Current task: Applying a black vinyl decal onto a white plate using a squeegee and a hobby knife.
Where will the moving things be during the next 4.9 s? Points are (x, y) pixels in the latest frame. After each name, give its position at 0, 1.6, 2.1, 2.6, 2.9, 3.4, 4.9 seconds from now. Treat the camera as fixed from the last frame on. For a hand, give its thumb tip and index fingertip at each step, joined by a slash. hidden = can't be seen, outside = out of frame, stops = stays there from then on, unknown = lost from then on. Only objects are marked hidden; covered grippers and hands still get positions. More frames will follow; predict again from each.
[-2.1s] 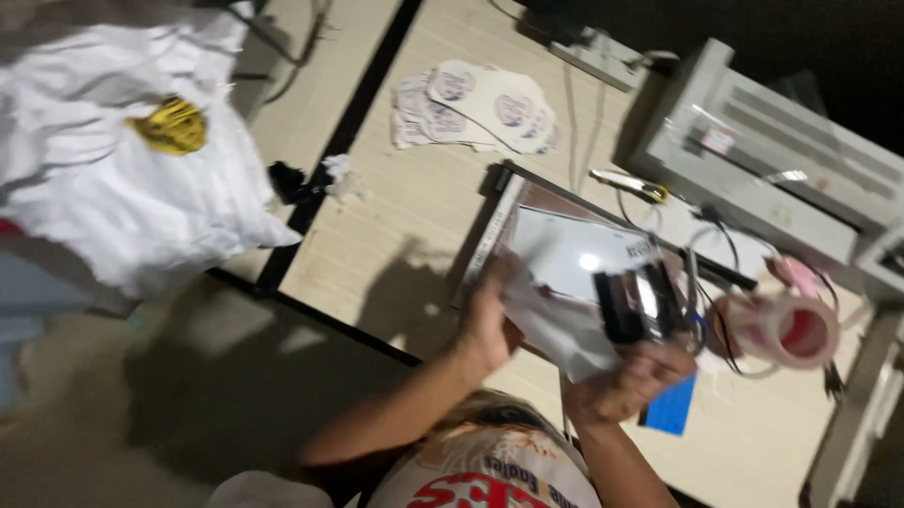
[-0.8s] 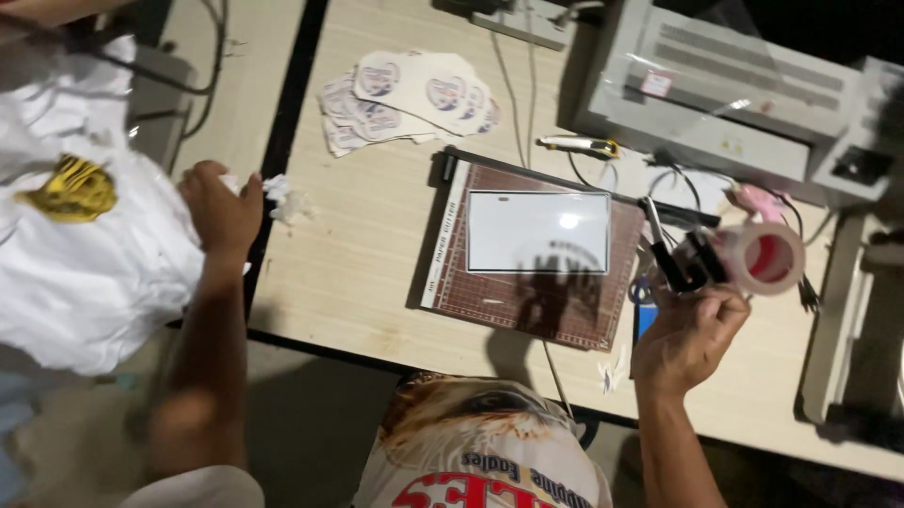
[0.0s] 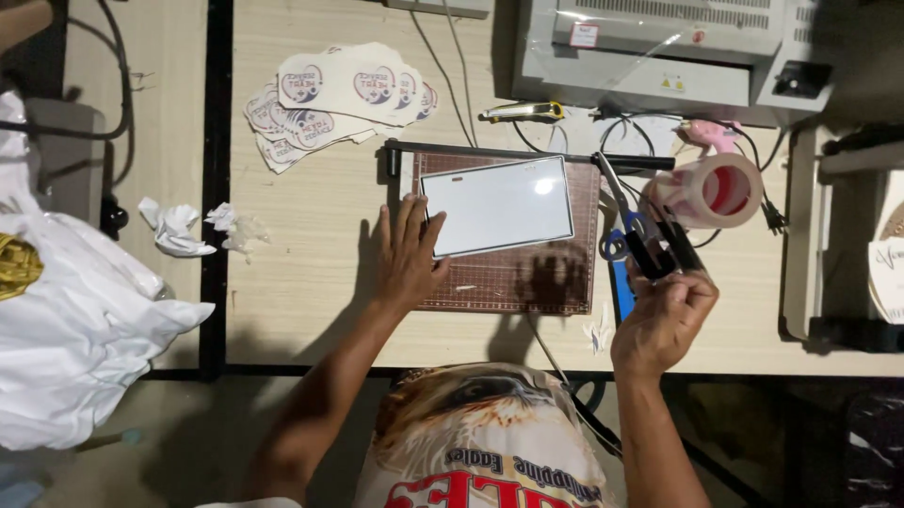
black lettering decal on clear transfer tape: (660, 246) (492, 243) (469, 233) (491, 212) (469, 195) (464, 195) (507, 239)
white plate with black border: (497, 206) (503, 186) stops
yellow and black hobby knife: (524, 111) (524, 111) (524, 111) (524, 111) (524, 111) (499, 124) (574, 341)
left hand: (450, 257)/(441, 213) (427, 206)/(490, 184) (403, 200)/(462, 175) (421, 179)/(482, 154) (406, 175)/(465, 148) (394, 182)/(451, 149) (444, 242)/(502, 184)
right hand: (683, 285)/(680, 283) (613, 277)/(601, 278) (667, 283)/(665, 277) (707, 403)/(713, 371) (549, 127)/(546, 116) (520, 125)/(519, 112) (580, 354)/(580, 295)

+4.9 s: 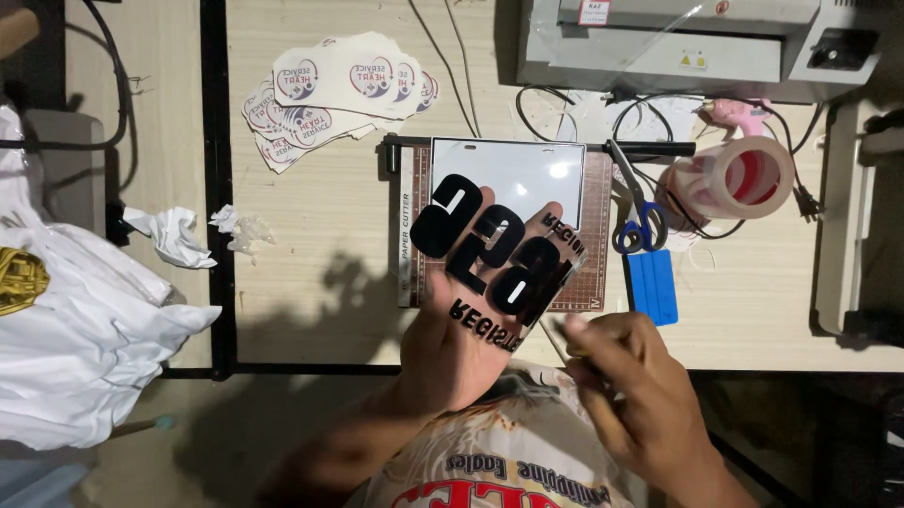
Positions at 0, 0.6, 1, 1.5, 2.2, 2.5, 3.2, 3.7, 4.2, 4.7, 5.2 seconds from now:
black lettering decal on clear transfer tape: (497, 261) (506, 263) (511, 264) (516, 265) (520, 264) (520, 265) (520, 262) (520, 264) (517, 257) stops
yellow and black hobby knife: (579, 353) (584, 339) (588, 337) (589, 335) (587, 337) (586, 335) (585, 331) (588, 330) (598, 365) (664, 342) (610, 342)
left hand: (427, 271)/(494, 198) (442, 280)/(507, 199) (444, 283)/(508, 202) (449, 280)/(514, 198) (447, 281)/(513, 203) (448, 277)/(519, 200) (452, 276)/(518, 205) (454, 268)/(523, 206) (440, 264)/(489, 196) (438, 260)/(485, 189) (441, 270)/(489, 197)
right hand: (582, 370)/(579, 314) (560, 371)/(547, 325) (566, 368)/(551, 318) (571, 366)/(552, 317) (569, 374)/(547, 322) (568, 373)/(545, 321) (567, 362)/(541, 313) (568, 362)/(548, 311) (572, 361)/(564, 312) (668, 362)/(666, 308) (566, 346)/(556, 312)

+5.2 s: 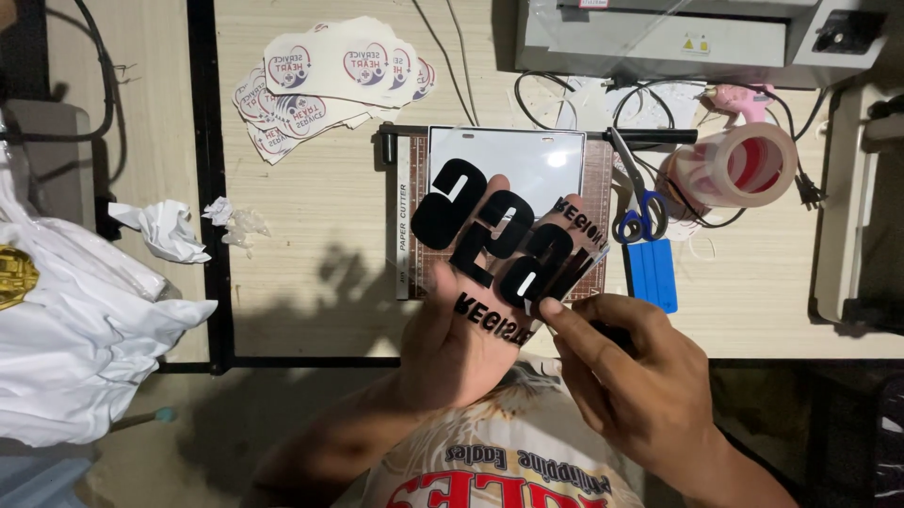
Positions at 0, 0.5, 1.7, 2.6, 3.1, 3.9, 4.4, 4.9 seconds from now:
black lettering decal on clear transfer tape: (508, 250) (515, 250) (458, 243) (490, 258) (490, 255) (495, 268) stops
yellow and black hobby knife: (607, 336) (602, 327) (684, 141) (641, 282) (643, 282) (641, 320) hidden hidden
left hand: (433, 265)/(483, 188) (449, 264)/(521, 195) (390, 240)/(450, 182) (370, 229)/(479, 178) (418, 262)/(508, 207) (435, 285)/(521, 222) (439, 288)/(529, 280) (443, 289)/(539, 268)
right hand: (562, 341)/(552, 306) (566, 348)/(546, 301) (654, 129)/(660, 136) (589, 281)/(588, 260) (634, 288)/(641, 250) (590, 301)/(594, 279) (593, 302)/(598, 275) (598, 305)/(600, 277)

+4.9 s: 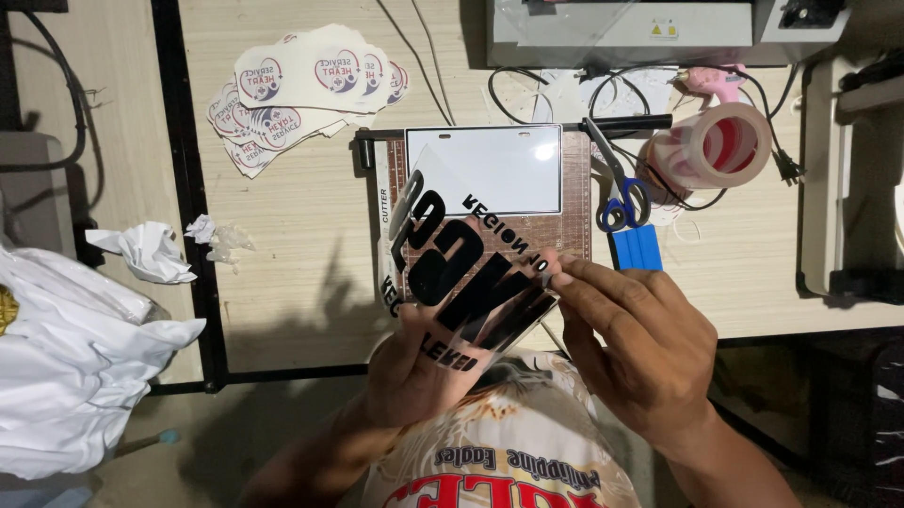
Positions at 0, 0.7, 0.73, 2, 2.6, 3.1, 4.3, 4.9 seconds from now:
black lettering decal on clear transfer tape: (465, 275) (464, 275) (462, 275) (455, 276) (456, 279) (456, 276) (414, 245) (428, 242)
yellow and black hobby knife: hidden hidden hidden (614, 307) (579, 297) hidden (606, 219) hidden
left hand: (413, 298)/(508, 270) (424, 307)/(505, 268) (426, 309)/(505, 266) (424, 313)/(502, 276) (438, 334)/(480, 297) (457, 344)/(481, 294) (363, 265)/(414, 200) (352, 231)/(407, 187)
right hand: (569, 302)/(566, 275) (566, 301)/(561, 270) (565, 301)/(560, 269) (588, 294)/(586, 257) (565, 299)/(565, 259) (584, 306)/(565, 255) (606, 215)/(612, 202) (556, 256)/(571, 235)

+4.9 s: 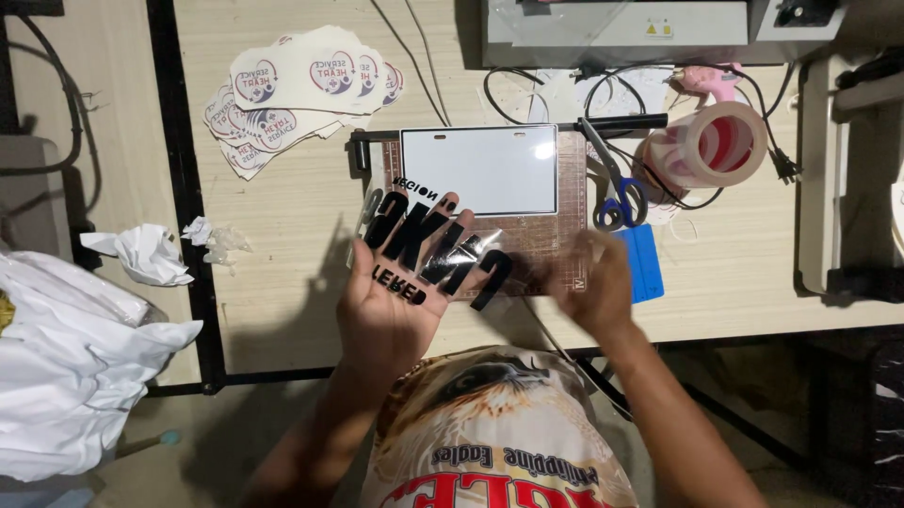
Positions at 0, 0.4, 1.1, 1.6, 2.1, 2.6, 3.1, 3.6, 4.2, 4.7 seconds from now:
black lettering decal on clear transfer tape: (428, 246) (442, 258) (521, 290) (577, 272) (655, 254) (663, 241) (683, 242) (667, 240) (642, 259) (672, 264)
white plate with black border: (479, 171) (479, 171) (479, 171) (479, 171) (479, 171) (471, 181) (470, 191) (479, 210) stops
left hand: (352, 235)/(407, 190) (362, 235)/(424, 202) (444, 259)/(533, 276) (464, 269)/(491, 257) (455, 262)/(437, 221) (453, 216)/(433, 175) (464, 198)/(441, 148) (471, 217)/(453, 169) (512, 227)/(517, 217) (539, 233)/(541, 223)
right hand: (557, 258)/(571, 237) (511, 305)/(518, 313) (625, 303)/(629, 296) (690, 279)/(702, 283) (772, 289)/(782, 284) (791, 286)/(803, 284) (815, 307)/(826, 307) (802, 301)/(810, 297) (794, 315)/(798, 306) (771, 315)/(780, 315)

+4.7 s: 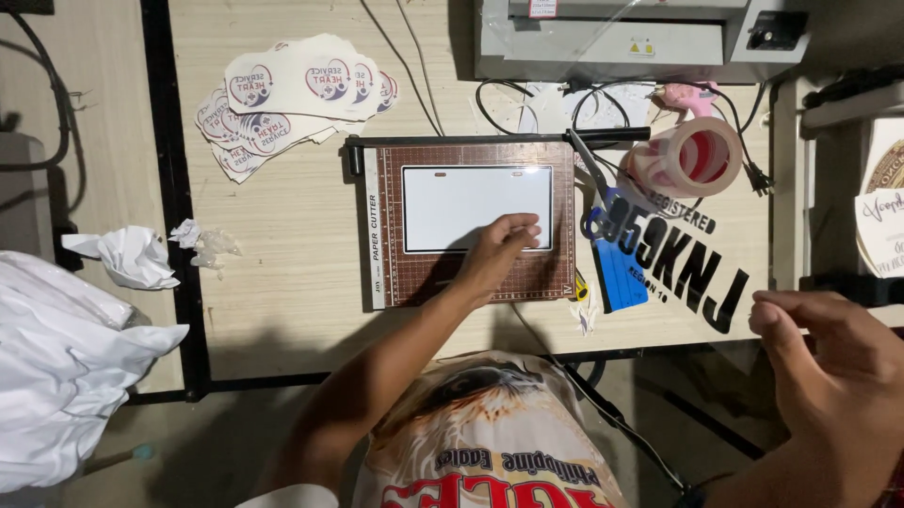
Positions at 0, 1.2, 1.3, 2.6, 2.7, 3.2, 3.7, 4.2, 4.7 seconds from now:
black lettering decal on clear transfer tape: (667, 257) (497, 203) (488, 203) (485, 210) (487, 210) (485, 212) stops
left hand: (535, 231)/(536, 223) (409, 202)/(410, 201) (402, 203)/(403, 202) (405, 211)/(400, 217) stops
right hand: (761, 303)/(769, 303) (591, 210)/(593, 200) (583, 209)/(584, 201) (568, 209)/(566, 211) (571, 208)/(568, 210) (565, 212)/(567, 211) stops

